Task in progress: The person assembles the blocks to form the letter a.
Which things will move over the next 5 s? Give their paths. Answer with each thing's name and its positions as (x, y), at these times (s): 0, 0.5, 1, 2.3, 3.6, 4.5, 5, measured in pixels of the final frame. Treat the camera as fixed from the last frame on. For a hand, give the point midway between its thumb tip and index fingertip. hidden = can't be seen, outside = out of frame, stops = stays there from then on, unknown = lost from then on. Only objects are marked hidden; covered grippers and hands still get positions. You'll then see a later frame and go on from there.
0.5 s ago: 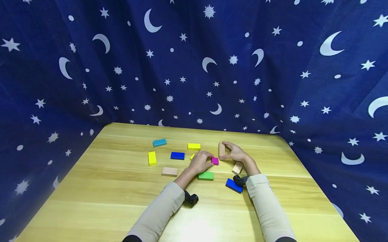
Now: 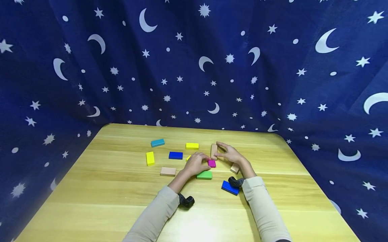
green block: (204, 175) (204, 175) (204, 175) (204, 175) (205, 175) (210, 174) (214, 174)
bright blue block: (230, 188) (230, 189) (233, 198) (229, 201) stops
left hand: (215, 165) (215, 164) (214, 163) (215, 163) (207, 176) (209, 178) (214, 183)
right hand: (220, 149) (219, 150) (221, 156) (219, 159) stops

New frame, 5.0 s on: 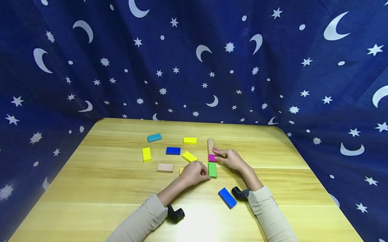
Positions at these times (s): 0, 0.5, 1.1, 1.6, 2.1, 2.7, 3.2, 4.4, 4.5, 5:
yellow block: (190, 157) (190, 157) (190, 157) (190, 157) (190, 157) (190, 157) (190, 158) (201, 158) stops
left hand: (213, 180) (213, 177) (214, 175) (214, 175) (214, 176) (209, 170) (193, 157) (205, 159) stops

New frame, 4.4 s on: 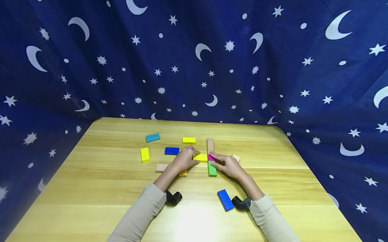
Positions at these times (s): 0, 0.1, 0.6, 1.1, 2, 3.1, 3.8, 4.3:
yellow block: (189, 141) (189, 141) (189, 141) (190, 141) (200, 142) stops
teal block: (153, 138) (153, 138) (153, 138) (153, 138) (153, 138) (153, 138) (153, 138) (169, 137)
left hand: (204, 159) (204, 159) (205, 157) (194, 141) (201, 142) (187, 134) (155, 137) (173, 138)

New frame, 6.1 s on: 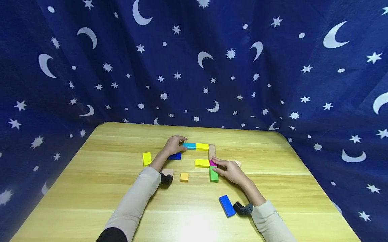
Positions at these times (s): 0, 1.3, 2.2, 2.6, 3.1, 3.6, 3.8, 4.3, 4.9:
dark blue block: (175, 157) (176, 159) (188, 162) stops
left hand: (191, 145) (180, 160) (191, 163) (192, 163) (191, 164) (191, 161) (183, 157) (168, 169) (169, 173)

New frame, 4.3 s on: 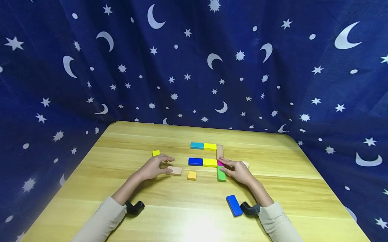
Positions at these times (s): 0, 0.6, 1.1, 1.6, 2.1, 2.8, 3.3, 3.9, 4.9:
plain wooden block: (175, 171) (175, 169) (175, 169) (176, 170) (179, 170) (183, 169) stops
left hand: (177, 166) (177, 171) (178, 172) (181, 172) (184, 172) (187, 170) (186, 170) (186, 170) (199, 179)

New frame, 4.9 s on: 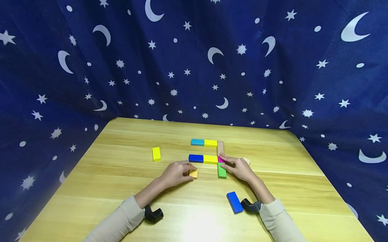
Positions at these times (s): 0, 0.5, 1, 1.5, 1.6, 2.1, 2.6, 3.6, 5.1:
small orange block: (193, 173) (203, 183) stops
yellow block: (156, 154) (156, 154) (156, 154) (156, 154) (156, 154) (171, 171) (179, 184) (185, 186) (191, 181)
left hand: (200, 177) (210, 186) (178, 156) (161, 155) (160, 156) (174, 174) (184, 187) (186, 186) (191, 180)

